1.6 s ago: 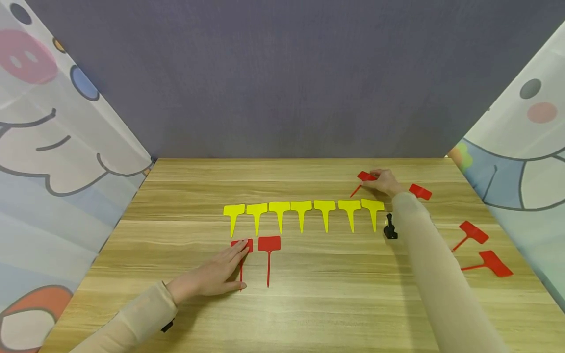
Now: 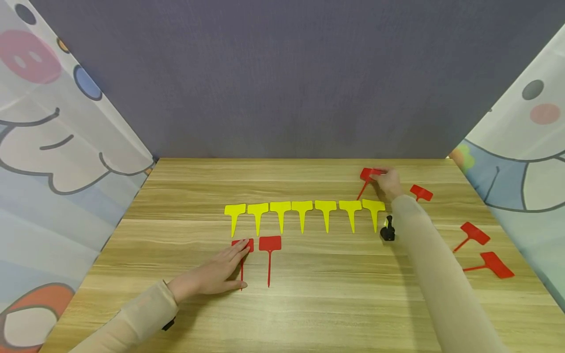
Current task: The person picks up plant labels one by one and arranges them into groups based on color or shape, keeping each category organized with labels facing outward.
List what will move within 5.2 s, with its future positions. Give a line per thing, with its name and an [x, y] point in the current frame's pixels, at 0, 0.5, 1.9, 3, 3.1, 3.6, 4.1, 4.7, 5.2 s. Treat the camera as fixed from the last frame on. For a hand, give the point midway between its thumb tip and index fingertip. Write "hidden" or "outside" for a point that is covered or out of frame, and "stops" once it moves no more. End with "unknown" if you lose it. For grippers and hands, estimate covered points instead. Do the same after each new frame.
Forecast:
red T-shaped plant label: [370, 176] [373, 171] [331, 199] [301, 229] [300, 231] [296, 239] [295, 242] stops
right hand: [376, 171] [382, 165] [338, 192] [305, 221] [303, 224] [298, 233] [296, 237] [295, 240] [293, 242]

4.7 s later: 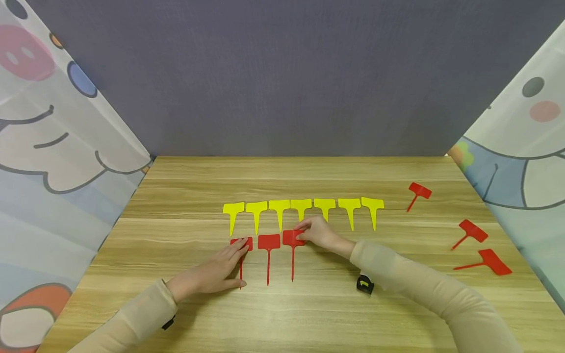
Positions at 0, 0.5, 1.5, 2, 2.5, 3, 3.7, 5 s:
right hand: [294, 238] [293, 240] [295, 237] [305, 237] [323, 230] [348, 218] [375, 204] [415, 189]

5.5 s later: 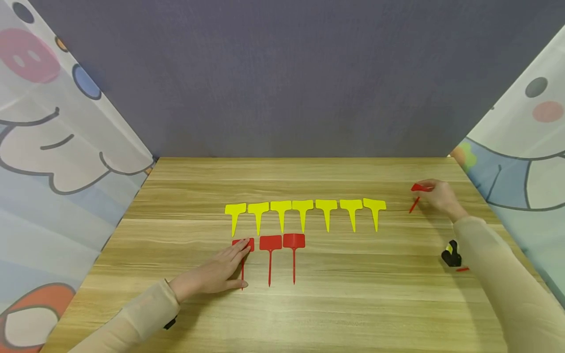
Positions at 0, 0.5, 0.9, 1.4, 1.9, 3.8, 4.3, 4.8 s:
red T-shaped plant label: [421, 191] [421, 191] [421, 192] [421, 191] [422, 192] [409, 191] [394, 193] [378, 198]
right hand: [422, 189] [424, 189] [426, 189] [428, 189] [428, 190] [417, 184] [401, 187] [383, 191]

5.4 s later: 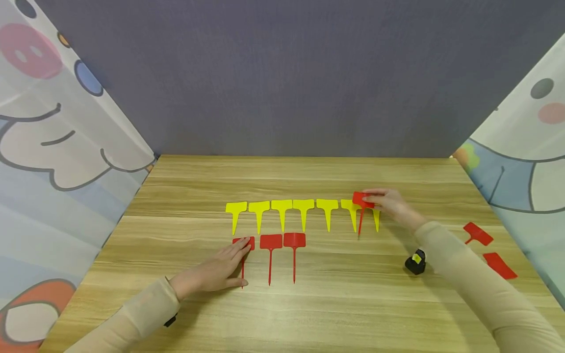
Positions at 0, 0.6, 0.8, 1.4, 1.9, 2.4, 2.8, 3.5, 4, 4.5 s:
red T-shaped plant label: [363, 204] [343, 216] [338, 219] [327, 228] [322, 235] [320, 239] stops
right hand: [365, 197] [345, 208] [339, 212] [327, 222] [322, 229] [320, 233] [319, 235] [317, 238] stops

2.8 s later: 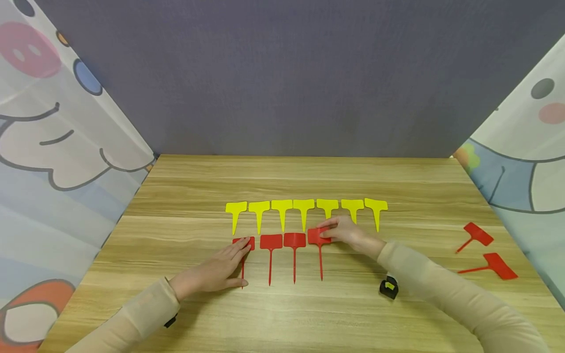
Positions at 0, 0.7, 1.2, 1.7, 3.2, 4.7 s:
right hand: [319, 235] [318, 238] [317, 239] [317, 239] [341, 230] [412, 214]

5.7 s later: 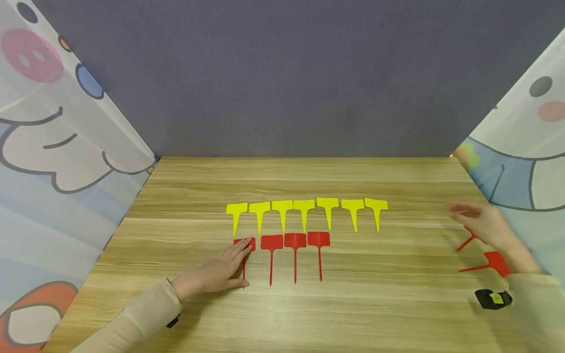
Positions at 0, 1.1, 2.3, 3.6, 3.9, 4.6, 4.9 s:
red T-shaped plant label: [475, 234] [475, 234] [476, 234] [477, 232] [476, 232] [469, 226] [459, 221]
right hand: [458, 213] [473, 229] [485, 230] [484, 231] [481, 232] [481, 218] [465, 214]

